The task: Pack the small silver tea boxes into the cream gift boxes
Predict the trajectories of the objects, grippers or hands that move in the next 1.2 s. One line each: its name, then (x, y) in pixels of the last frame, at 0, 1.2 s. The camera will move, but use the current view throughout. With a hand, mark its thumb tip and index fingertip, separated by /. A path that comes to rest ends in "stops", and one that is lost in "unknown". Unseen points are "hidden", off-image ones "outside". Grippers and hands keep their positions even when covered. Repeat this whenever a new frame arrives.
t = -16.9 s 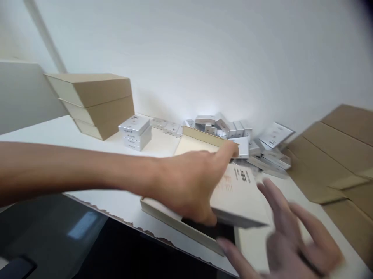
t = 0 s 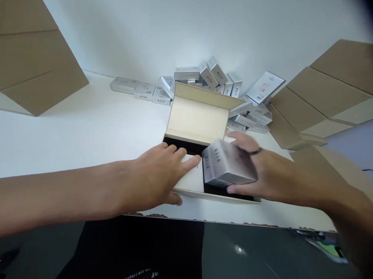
small silver tea boxes: (189, 175) (206, 188)
left hand: (180, 205)/(192, 165) (183, 204)/(212, 170)

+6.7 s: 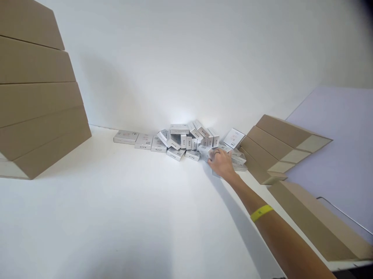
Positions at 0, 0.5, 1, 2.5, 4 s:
small silver tea box: hidden hidden (184, 196) (159, 232) (163, 260)
small silver tea box: hidden hidden (196, 219) (195, 246) (181, 240)

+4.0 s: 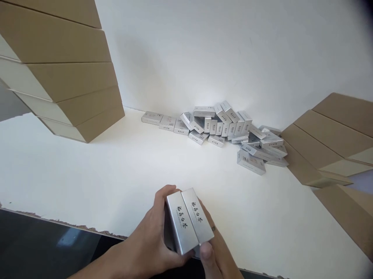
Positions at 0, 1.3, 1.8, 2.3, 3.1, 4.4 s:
small silver tea box: (181, 223) (139, 160) (139, 160) (139, 160) (143, 158) (146, 138)
small silver tea box: (198, 215) (148, 172) (148, 172) (148, 172) (151, 167) (146, 148)
small silver tea boxes: (251, 162) (247, 166) (241, 165) (206, 168) (200, 192) (139, 164)
right hand: (201, 238)/(192, 197) (250, 172)/(254, 168) (241, 176)/(246, 157) (212, 182)/(220, 158) (203, 204)/(215, 175) (148, 179)/(162, 165)

